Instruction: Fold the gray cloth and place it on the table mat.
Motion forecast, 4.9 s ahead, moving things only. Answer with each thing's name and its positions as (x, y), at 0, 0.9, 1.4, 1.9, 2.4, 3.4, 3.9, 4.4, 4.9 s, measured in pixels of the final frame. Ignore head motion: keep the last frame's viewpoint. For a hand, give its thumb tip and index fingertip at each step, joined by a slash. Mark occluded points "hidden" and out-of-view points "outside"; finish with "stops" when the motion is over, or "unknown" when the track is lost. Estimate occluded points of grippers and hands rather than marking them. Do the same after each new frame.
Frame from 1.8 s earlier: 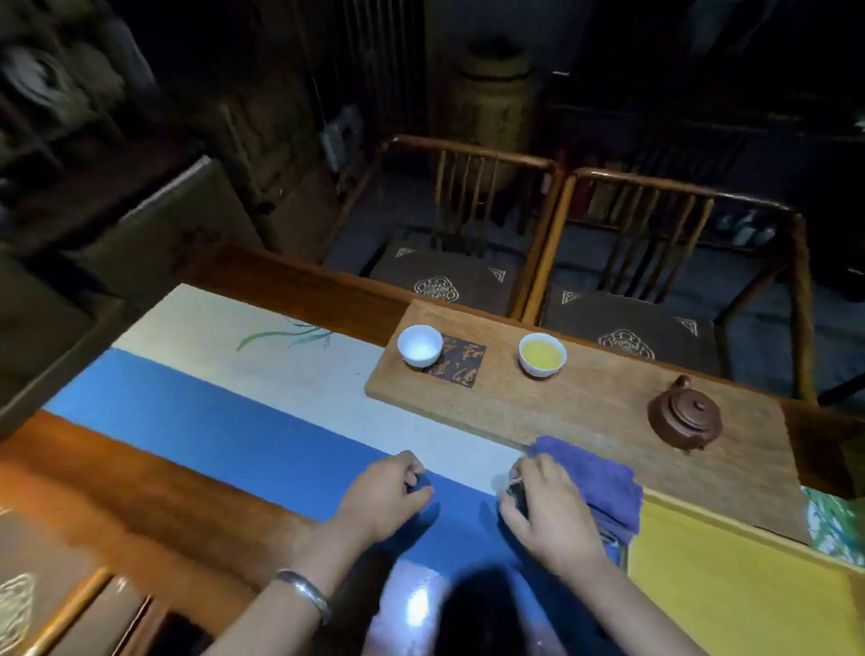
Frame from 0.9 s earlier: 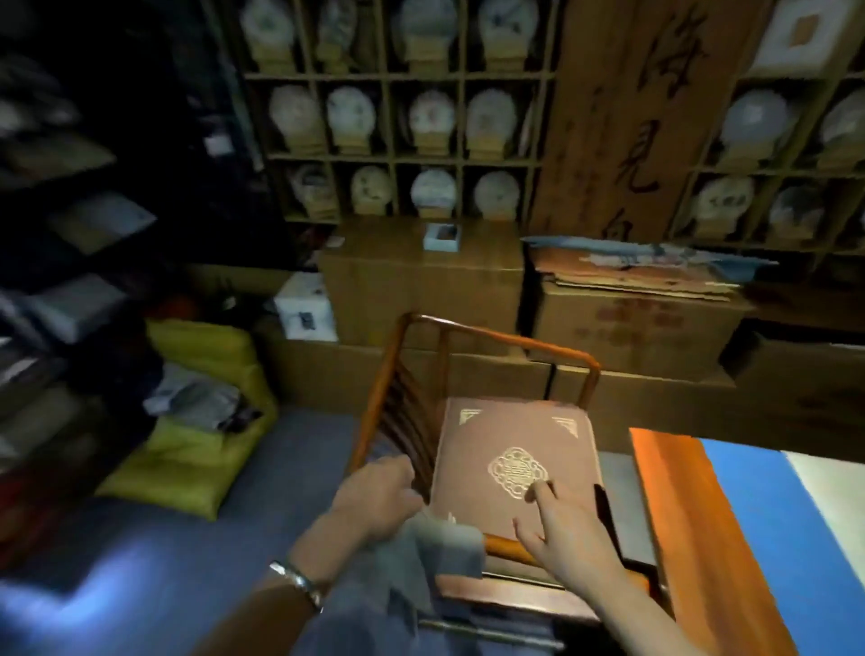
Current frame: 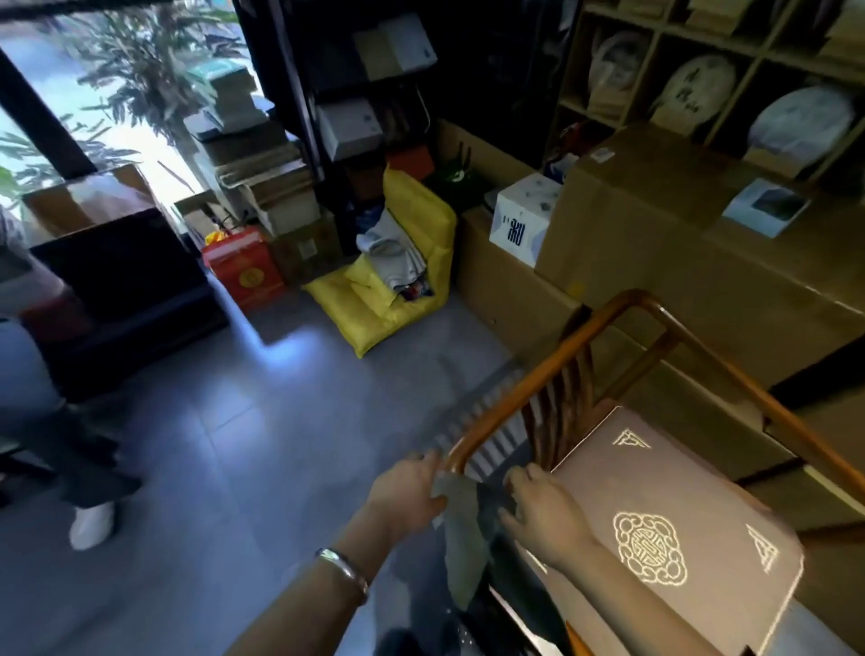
gray cloth: (466, 534) (472, 519) (515, 522) (523, 556) outside hidden hidden hidden outside
left hand: (442, 495)/(438, 462) (446, 444)/(446, 448) (527, 430)/(519, 429) (640, 580)/(629, 576) outside unknown
right hand: (499, 505)/(505, 484) (494, 515)/(490, 504) (600, 604)/(598, 602) (546, 606)/(550, 591) outside unknown

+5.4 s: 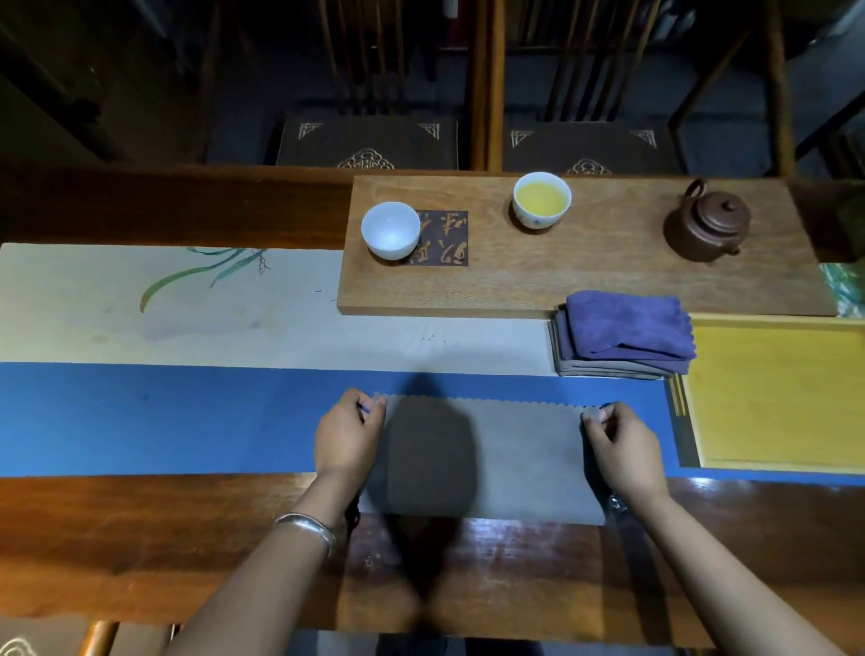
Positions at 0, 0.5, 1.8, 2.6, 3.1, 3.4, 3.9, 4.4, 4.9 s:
gray cloth: (484, 459) (484, 461) (486, 520) (479, 510) (480, 510) (478, 509) (498, 507) (564, 511) (555, 517)
left hand: (380, 397)/(370, 418) (377, 523)/(381, 495) (368, 485)/(367, 489) (346, 519)/(326, 520) (362, 541)/(344, 511) (382, 516)/(359, 505) (449, 502)/(425, 462) (566, 550)/(561, 474) (526, 521)/(498, 486)
right hand: (589, 413)/(599, 429) (579, 545)/(587, 513) (600, 504)/(601, 509) (598, 509)/(608, 516) (587, 589)/(596, 588) (512, 547)/(509, 521) (526, 511)/(508, 508) (562, 505)/(557, 514) (608, 534)/(614, 551)

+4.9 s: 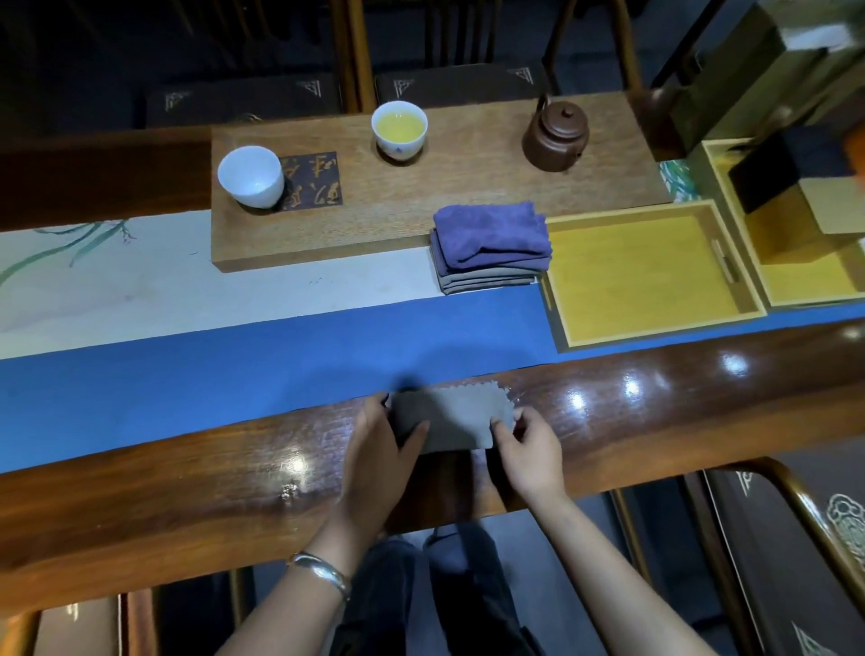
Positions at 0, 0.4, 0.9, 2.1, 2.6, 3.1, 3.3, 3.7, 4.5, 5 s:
gray cloth: (453, 417) (453, 416) (457, 414) (510, 201) (493, 221) (484, 232) (483, 232) (484, 232) (485, 238) (436, 298)
folded purple cloths: (492, 237) (492, 237) (492, 237) (492, 237) (492, 237) (492, 237) (492, 237) (500, 243) (502, 248) (454, 313)
stack of folded gray cloths: (485, 279) (485, 279) (485, 279) (485, 279) (485, 279) (485, 279) (485, 279) (489, 279) (491, 282) (449, 345)
left hand: (423, 424)/(397, 400) (435, 420)/(416, 407) (428, 413)/(434, 402) (463, 193)/(454, 200) (460, 217)/(444, 225) (451, 228)/(428, 239) (451, 229)/(434, 251) (459, 222)/(441, 254) (478, 227)/(469, 243) (416, 312)/(422, 316)
right hand: (498, 419)/(505, 433) (492, 410)/(509, 422) (488, 423)/(471, 421) (561, 193)/(569, 205) (532, 220)/(559, 220) (523, 228)/(552, 235) (521, 230)/(552, 243) (520, 231)/(552, 240) (520, 233)/(555, 239) (473, 274)/(486, 302)

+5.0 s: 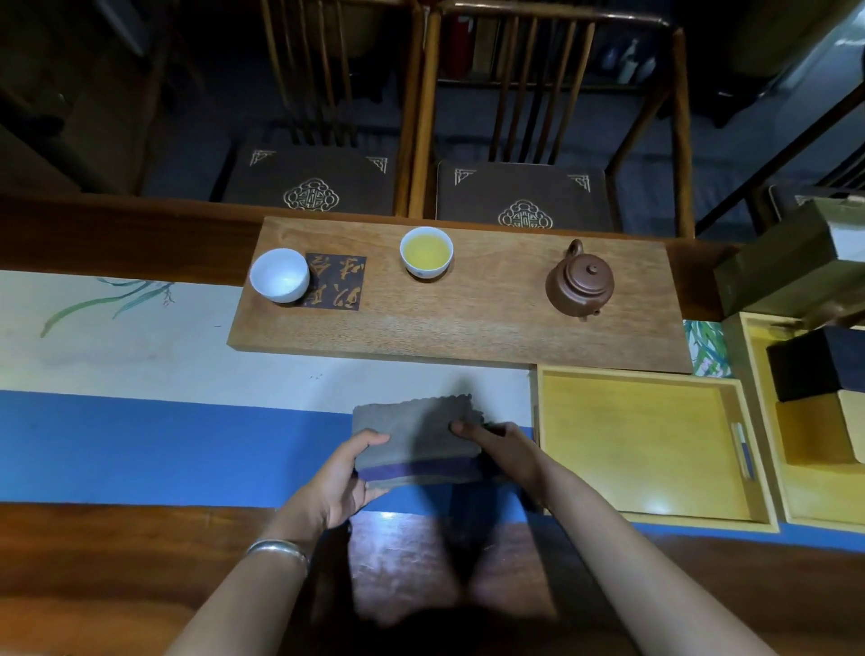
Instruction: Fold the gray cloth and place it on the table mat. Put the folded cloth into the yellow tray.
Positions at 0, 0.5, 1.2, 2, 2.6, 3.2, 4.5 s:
gray cloth: (418, 431) (415, 453) (659, 431) (714, 378) (705, 385) (705, 392) (729, 403)
folded purple cloths: (420, 468) (410, 499) (647, 494) (728, 421) (721, 422) (716, 429) (741, 448)
stack of folded gray cloths: (420, 480) (493, 487) (629, 500) (710, 436) (705, 434) (701, 439) hidden
left hand: (392, 447)/(402, 443) (383, 471)/(401, 464) (629, 433)/(614, 431) (705, 382)/(694, 391) (701, 388)/(655, 393) (692, 391)/(654, 397) (712, 406)/(681, 400)
right hand: (452, 426)/(465, 449) (457, 456)/(458, 476) (719, 466)/(684, 462) (765, 390)/(736, 396) (759, 394)/(757, 402) (744, 395)/(747, 410) (781, 413)/(772, 426)

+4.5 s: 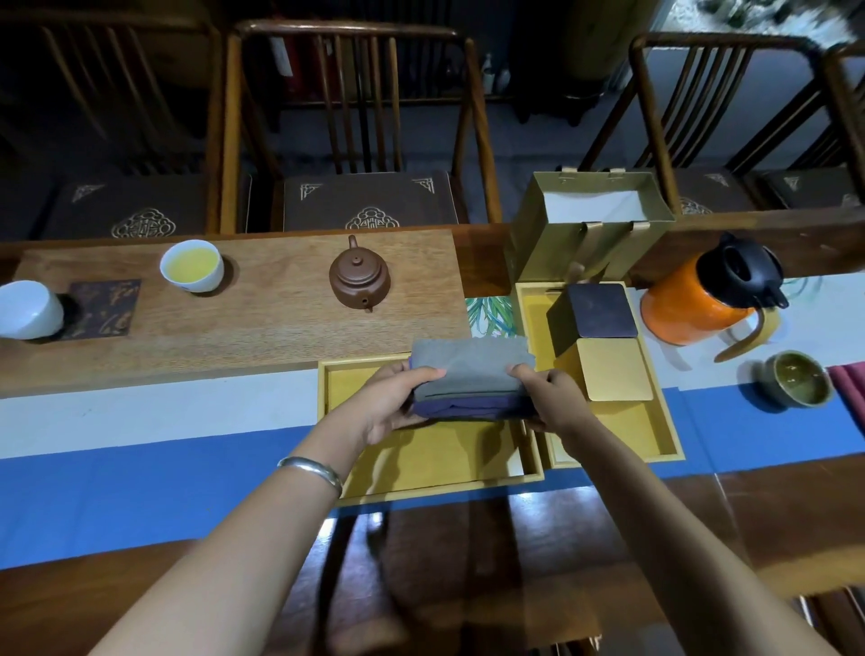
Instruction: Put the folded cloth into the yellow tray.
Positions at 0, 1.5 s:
gray cloth: (470, 367) (474, 434)
folded purple cloths: (472, 406) (474, 470)
left hand: (446, 372)/(434, 371) (449, 442)/(421, 434)
right hand: (508, 367)/(518, 381) (514, 432)/(533, 439)

